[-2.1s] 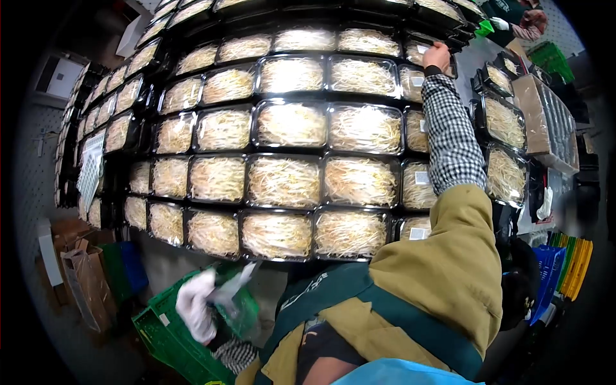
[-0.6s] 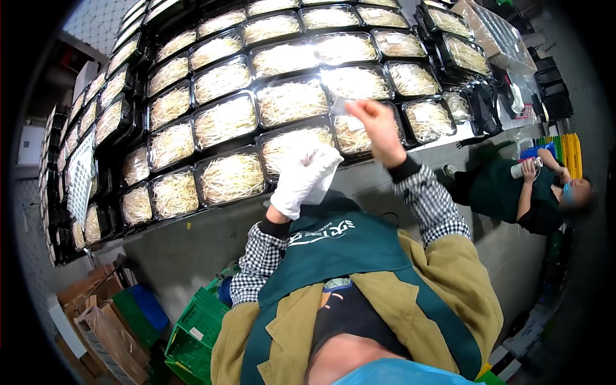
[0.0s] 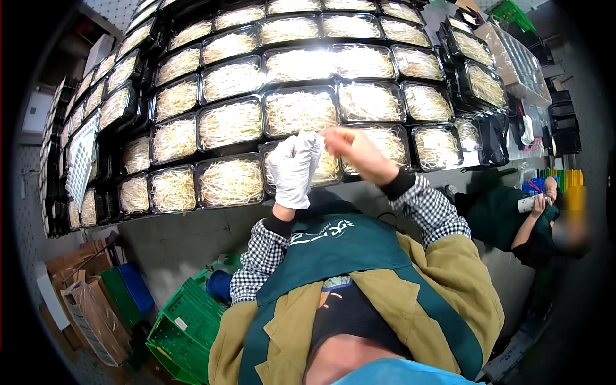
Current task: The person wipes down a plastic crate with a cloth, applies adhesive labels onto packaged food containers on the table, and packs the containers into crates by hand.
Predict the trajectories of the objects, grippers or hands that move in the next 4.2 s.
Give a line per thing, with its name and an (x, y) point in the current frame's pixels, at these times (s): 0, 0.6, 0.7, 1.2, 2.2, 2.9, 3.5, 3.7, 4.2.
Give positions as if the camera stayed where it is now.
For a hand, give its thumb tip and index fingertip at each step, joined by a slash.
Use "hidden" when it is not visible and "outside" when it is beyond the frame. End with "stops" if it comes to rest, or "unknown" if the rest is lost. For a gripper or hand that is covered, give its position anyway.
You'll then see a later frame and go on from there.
white label backing strip: (314, 162) (302, 159) (303, 157) (306, 150) (297, 140) (264, 158) (215, 235) (225, 231) (238, 222)
left hand: (308, 140)/(313, 143) (303, 131)/(306, 126) (300, 126)/(303, 125) (301, 119)/(302, 114) (297, 120)/(299, 120) (251, 140)/(257, 145) (211, 230)/(215, 224) (222, 227)/(226, 225) (238, 215)/(245, 210)
right hand: (328, 132)/(323, 133) (353, 52)/(363, 41) (359, 50)/(362, 44) (330, 45)/(325, 47) (322, 12)/(319, 16) (281, 47)/(282, 49) (279, 162)/(289, 155) (287, 160)/(288, 150) (279, 107)/(289, 103)

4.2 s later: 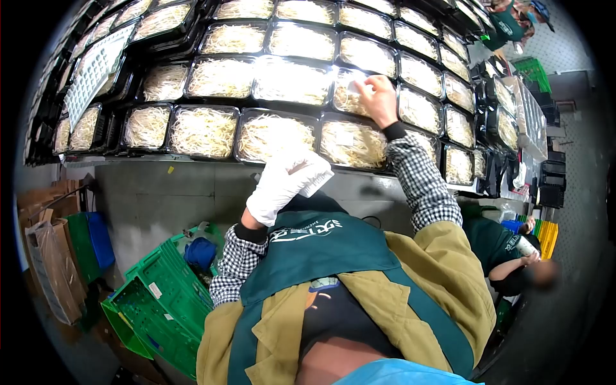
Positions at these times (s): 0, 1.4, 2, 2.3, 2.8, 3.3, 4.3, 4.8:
white label backing strip: (316, 177) (320, 114) (313, 109) (316, 102) (306, 100) (301, 120) (261, 155) (254, 126)
small white label: hidden hidden hidden hidden (304, 76) outside outside hidden
left hand: (322, 169)/(326, 167) (311, 91)/(312, 93) (305, 83)/(308, 88) (306, 73)/(302, 78) (296, 75)/(294, 74) (302, 105)/(301, 104) (244, 146)/(245, 144) (242, 106)/(242, 120)
right hand: (357, 85)/(365, 85) (331, 87)/(324, 87) (367, 9)/(374, 9) (322, 73)/(317, 77) (308, 75)/(307, 79) outside outside (281, 73)/(275, 77)

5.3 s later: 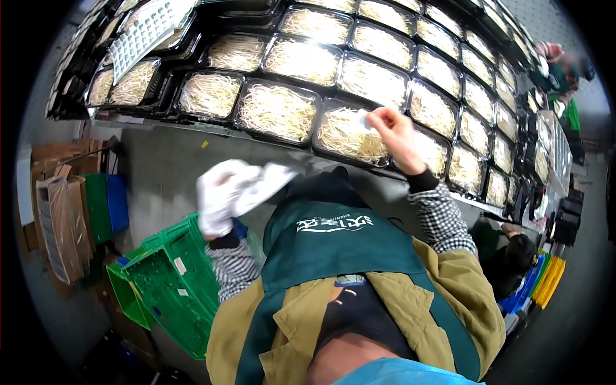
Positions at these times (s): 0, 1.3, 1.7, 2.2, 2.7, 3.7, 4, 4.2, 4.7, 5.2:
white label backing strip: (268, 185) (325, 118) (333, 109) (337, 91) (328, 83) (337, 88) (335, 80) (345, 93) (326, 98) (290, 135)
small white label: (363, 119) (346, 122) stops
small white label: hidden hidden hidden hidden hidden hidden (341, 63) (369, 2) outside hidden
left hand: (251, 173)/(249, 174) (325, 94)/(328, 100) (337, 80)/(342, 77) (330, 74)/(333, 82) (330, 68)/(327, 70) (335, 72)/(338, 68) (329, 57)/(333, 64) (349, 70)/(350, 71) (317, 86)/(319, 85) (293, 118)/(295, 120)
right hand: (369, 118)/(372, 120) (357, 77)/(355, 80) (376, 31)/(384, 38) (354, 60)/(347, 61) (363, 14)/(363, 20) (385, 1)/outside (350, 58)/(341, 62) (376, 2)/(374, 4) outside (310, 84)/(309, 89)

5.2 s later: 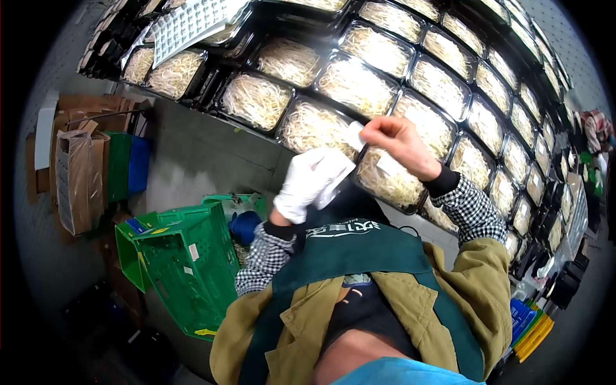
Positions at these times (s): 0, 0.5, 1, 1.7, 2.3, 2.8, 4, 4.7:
white label backing strip: (334, 179) (250, 188) (276, 180) (298, 145) (315, 106) (305, 111) (297, 117) (207, 177)
small white label: (354, 135) hidden hidden hidden hidden hidden (314, 107) hidden
small white label: hidden hidden (343, 75) hidden hidden hidden (343, 61) hidden
left hand: (341, 163)/(342, 163) (246, 172)/(251, 167) (278, 159)/(284, 157) (311, 115)/(317, 114) (314, 88)/(312, 94) (309, 97)/(313, 95) (295, 102)/(298, 105) (189, 161)/(197, 152)
right hand: (366, 133)/(363, 136) (320, 117)/(330, 110) (346, 74)/(359, 79) (372, 41)/(376, 48) (326, 83)/(324, 87) (389, 6)/(402, 3) (375, 8)/(380, 11) (272, 47)/(284, 37)

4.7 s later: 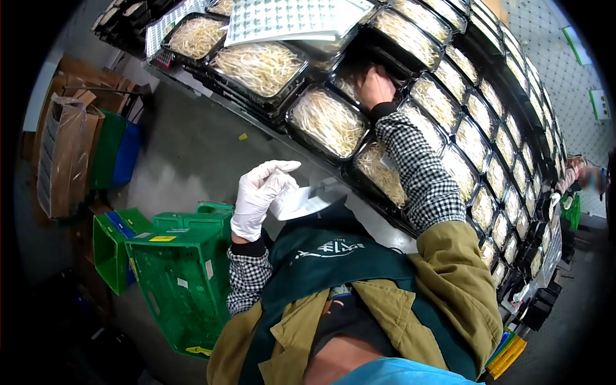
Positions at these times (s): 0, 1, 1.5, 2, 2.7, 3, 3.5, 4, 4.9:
white label backing strip: (308, 200) (299, 185) (307, 178) (316, 185) (316, 185) (316, 185) (316, 185) hidden hidden
sheet of round green stickers: (284, 17) (284, 17) (284, 17) (276, 16) (477, 216) (482, 262) (481, 290) (479, 282) (494, 264)
left hand: (287, 177)/(293, 168) (287, 161)/(289, 161) (298, 155)/(282, 153) (236, 13)/outside (524, 235)/(524, 218) (505, 261)/(504, 252) (511, 277)/(506, 274) (507, 260)/(502, 261) (513, 248)/(508, 245)
right hand: (358, 74)/(370, 69) (330, 108)/(337, 97) (351, 155)/(353, 149) (370, 180)/(371, 175) (504, 234)/(524, 222) (505, 277)/(514, 261) (506, 291)/(513, 288) (501, 279)/(508, 277) (515, 257)/(516, 257)

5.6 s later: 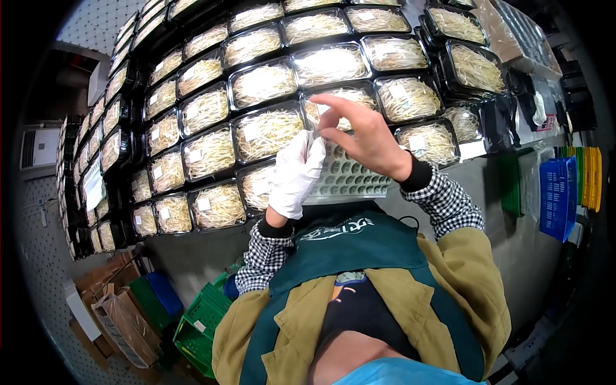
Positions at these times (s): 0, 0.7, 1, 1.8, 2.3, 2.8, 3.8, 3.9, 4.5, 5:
sheet of round green stickers: (346, 173) (326, 160) (314, 163) (293, 159) (256, 143) (208, 211) (225, 223) (218, 218) (222, 195) (223, 173)
left hand: (323, 142)/(319, 146) (275, 147)/(278, 142) (259, 153)/(263, 149) (235, 166)/(235, 160) (206, 166)/(198, 155) (168, 223)/(170, 217) (176, 212)/(175, 203) (173, 209)/(172, 200) (174, 191)/(175, 184) (181, 170)/(181, 160)
right hand: (324, 135)/(315, 101) (394, 53)/(394, 34) (386, 32)/(394, 17) outside (292, 40)/(293, 47) (235, 172)/(242, 169) (345, 166)/(351, 145) (356, 153)/(365, 131) (344, 90)/(351, 82) (301, 69)/(306, 61)

